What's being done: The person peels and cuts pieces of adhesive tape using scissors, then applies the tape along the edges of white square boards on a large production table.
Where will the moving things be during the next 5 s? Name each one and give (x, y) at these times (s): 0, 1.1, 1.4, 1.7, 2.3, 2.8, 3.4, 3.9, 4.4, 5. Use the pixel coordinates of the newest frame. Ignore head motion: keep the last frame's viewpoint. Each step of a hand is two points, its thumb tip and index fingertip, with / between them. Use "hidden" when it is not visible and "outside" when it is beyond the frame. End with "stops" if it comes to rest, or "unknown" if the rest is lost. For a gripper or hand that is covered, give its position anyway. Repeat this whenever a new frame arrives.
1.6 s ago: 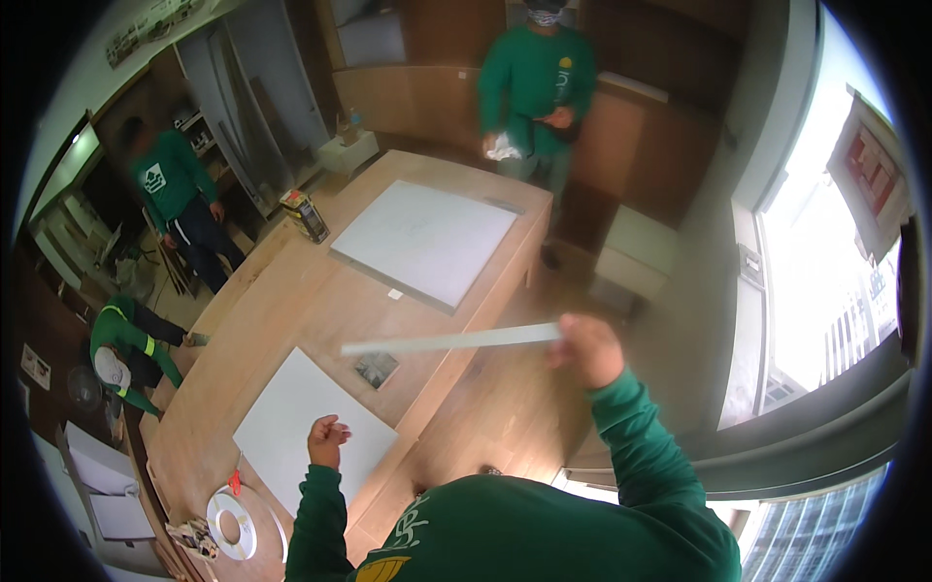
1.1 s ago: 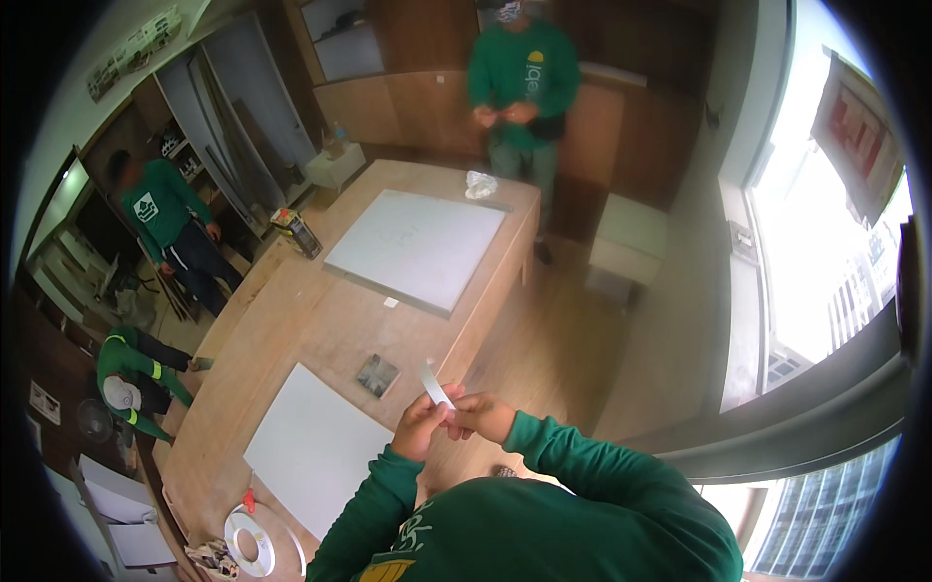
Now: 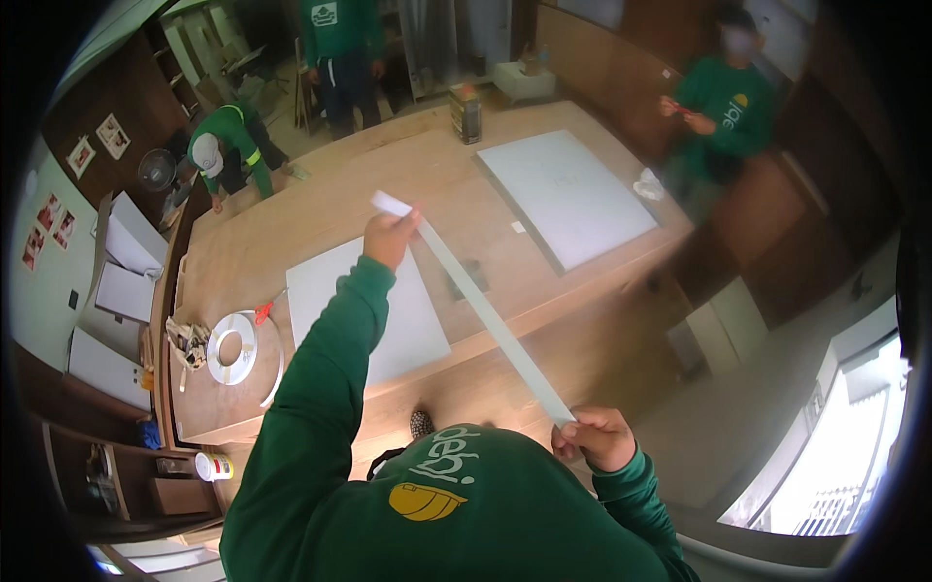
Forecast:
white tape strip: (478, 303) (531, 296) (560, 315) (561, 324) (555, 348) (524, 375) (578, 360) (519, 381) (472, 301) (460, 285)
left hand: (414, 216)/(419, 221) (360, 237)/(374, 242) (390, 284)/(395, 295) (409, 302)/(407, 319) (507, 371)/(513, 378) (513, 385)/(508, 393) (520, 385)/(517, 382) (519, 383)/(515, 382) (381, 212)/(369, 214) (333, 200)/(330, 205)
right hand: (564, 430)/(558, 445) (664, 353)/(657, 360) (701, 334)/(697, 340) (704, 336)/(698, 343) (603, 361)/(577, 363) (537, 395)/(539, 394) (532, 386)/(532, 375) (520, 392)/(518, 400) (554, 383)/(549, 392) (591, 374)/(585, 379)

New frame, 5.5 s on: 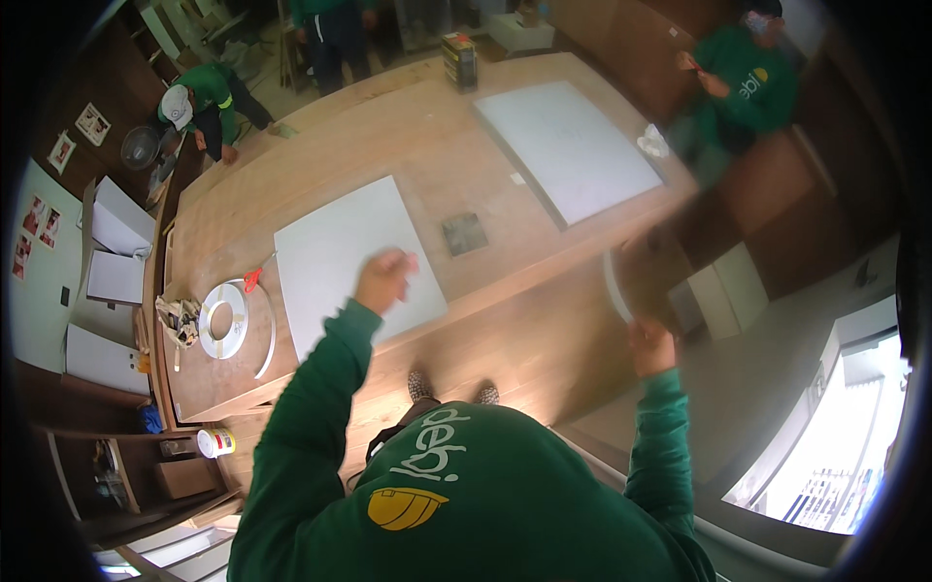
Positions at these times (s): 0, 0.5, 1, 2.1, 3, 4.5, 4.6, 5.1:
white tape strip: (615, 288) (576, 272) (518, 274) (588, 344) (508, 337) (390, 348) stops
left hand: (409, 256)/(412, 274) (549, 314)/(549, 317) (522, 291)/(525, 294) (678, 402)/(661, 377) (480, 362)/(457, 350) (316, 375)/(318, 379) stops
right hand: (634, 326)/(631, 325) (595, 335)/(597, 316) (543, 349)/(542, 344) (598, 378)/(593, 382) (621, 310)/(618, 314) (474, 308)/(476, 313) (475, 310)/(476, 315) (480, 311)/(483, 314)

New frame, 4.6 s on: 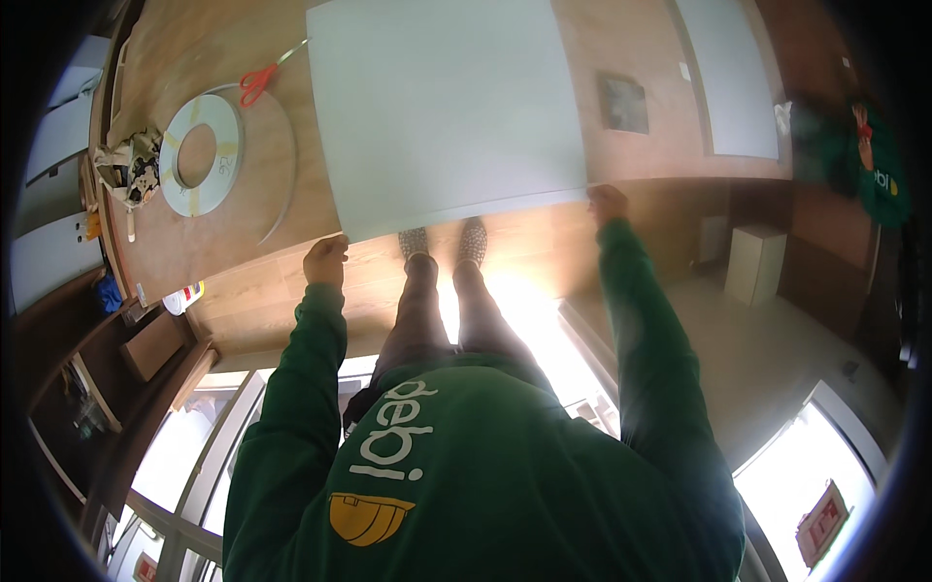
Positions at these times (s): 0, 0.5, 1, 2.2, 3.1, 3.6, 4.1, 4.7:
white tape strip: (469, 211) (472, 209) (470, 165) (590, 83) (323, 131) (218, 183) (203, 180) (166, 155)
left hand: (344, 237)/(344, 241) (344, 236)/(343, 241) (329, 170)/(331, 174) (279, 225)/(276, 225) (269, 248)/(283, 227) (230, 236)/(251, 219) (212, 217)/(228, 203) (171, 202)/(195, 196)
right hand: (589, 189)/(587, 195) (589, 189)/(591, 193) (633, 165)/(630, 166) (614, 183)/(611, 173) (343, 212)/(344, 196) (254, 262)/(257, 232) (252, 268)/(259, 267) (215, 250)/(221, 250)

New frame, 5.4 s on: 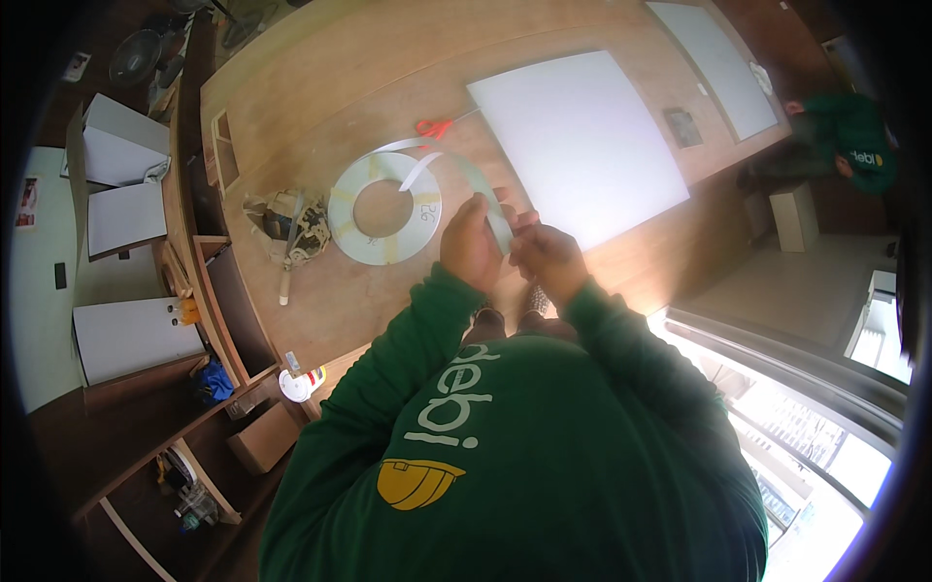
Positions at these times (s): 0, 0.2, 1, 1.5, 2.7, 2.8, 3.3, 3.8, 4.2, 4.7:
white tape strip: (463, 163) (462, 162) (461, 219) (463, 234) (425, 190) (405, 199) (376, 258) (413, 222) (406, 220) (397, 256)
left hand: (475, 197)/(505, 195) (476, 195)/(505, 195) (443, 189)/(456, 189) (422, 185)/(426, 183) (333, 119)/(338, 117) (308, 127)/(315, 126) (257, 204)/(257, 203) (299, 150)/(302, 148) (304, 146)/(308, 146) (311, 198)/(319, 192)
right hand: (515, 243)/(514, 251) (513, 246)/(514, 251) (525, 297)/(529, 301) (542, 327)/(549, 326) (529, 263)/(532, 269) (532, 272)/(533, 273) (505, 286)/(507, 295) (513, 264)/(527, 276) (514, 274)/(523, 281) (515, 319)/(516, 315)

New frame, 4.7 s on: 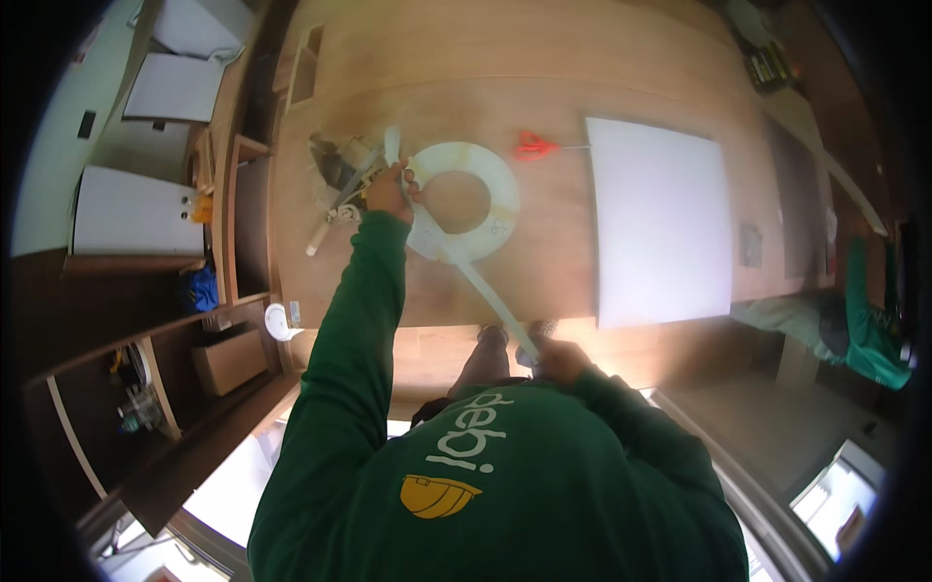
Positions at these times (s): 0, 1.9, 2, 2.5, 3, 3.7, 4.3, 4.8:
white tape strip: (459, 259) (403, 175) (402, 180) (392, 201) (373, 207) (375, 213) stops
red-handled scissors: (540, 147) (540, 147) (530, 153) (572, 170) (576, 178) (457, 236) (431, 229) (414, 217)
left hand: (396, 163)/(406, 160) (407, 188)/(406, 191) (405, 198)/(409, 201) (398, 214)/(396, 220) (373, 216)/(380, 218) stops
right hand: (539, 358)/(540, 355) (533, 162)/(528, 166) (523, 148)/(519, 149) (549, 179)/(554, 180) (571, 180)/(588, 184) (479, 246)/(470, 234) (441, 248)/(431, 245) (423, 239)/(416, 242)

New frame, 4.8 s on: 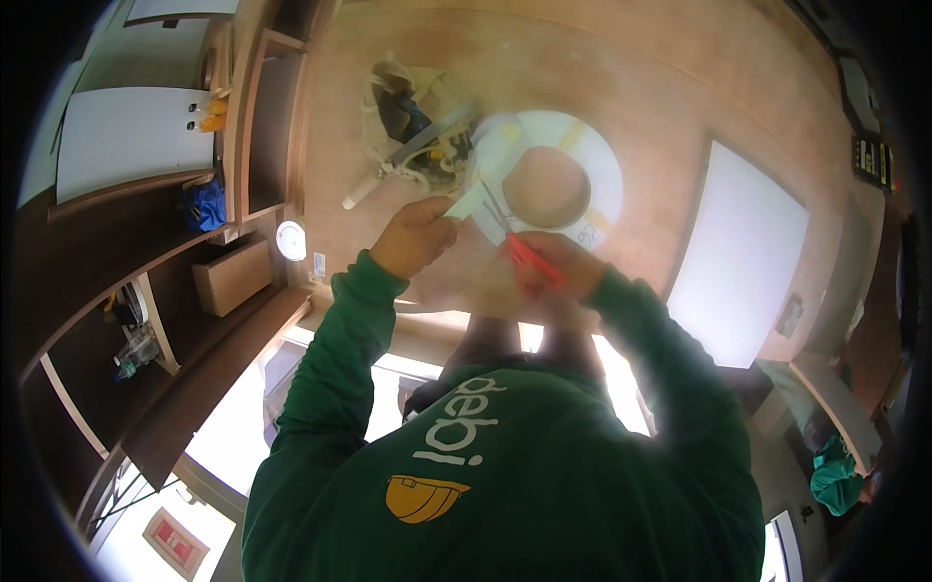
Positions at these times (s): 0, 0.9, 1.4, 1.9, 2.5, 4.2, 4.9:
white tape strip: (457, 210) (457, 216) (455, 216) (454, 216) (454, 216) (653, 416) (654, 462)
white tape strip: hidden hidden hidden hidden (458, 213) (658, 410) (633, 459)
red-handled scissors: (518, 246) (497, 232) (495, 234) (494, 236) (509, 236) (596, 252) (596, 252)
left hand: (455, 223)/(465, 224) (454, 227)/(465, 231) (453, 229)/(463, 232) (452, 229)/(462, 231) (450, 228)/(458, 230) (724, 334)/(736, 334) (685, 446)/(661, 451)
right hand: (518, 270)/(504, 260) (498, 258)/(486, 241) (496, 264)/(485, 240) (494, 264)/(484, 239) (507, 259)/(499, 230) (613, 458)/(614, 431) (627, 466)/(624, 462)

